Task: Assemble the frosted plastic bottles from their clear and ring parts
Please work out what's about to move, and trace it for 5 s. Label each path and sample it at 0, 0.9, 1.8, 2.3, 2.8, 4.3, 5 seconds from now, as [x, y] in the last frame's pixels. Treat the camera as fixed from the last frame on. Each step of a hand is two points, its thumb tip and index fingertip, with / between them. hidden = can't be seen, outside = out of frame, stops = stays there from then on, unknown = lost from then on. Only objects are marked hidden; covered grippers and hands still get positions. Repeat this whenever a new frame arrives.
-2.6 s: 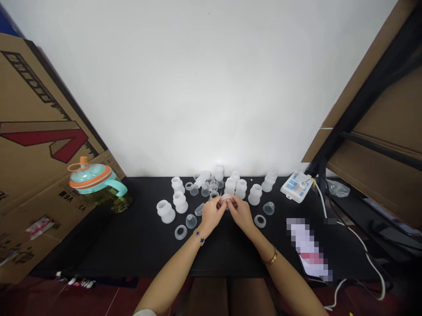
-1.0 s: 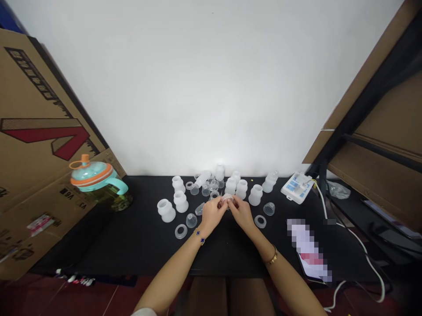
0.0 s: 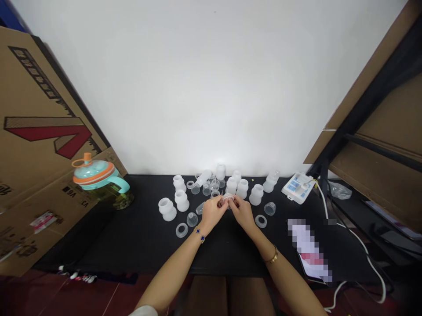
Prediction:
left hand: [227, 200]/[222, 208] [227, 200]/[222, 208] [227, 200]/[223, 207] [227, 198]/[227, 197] stops

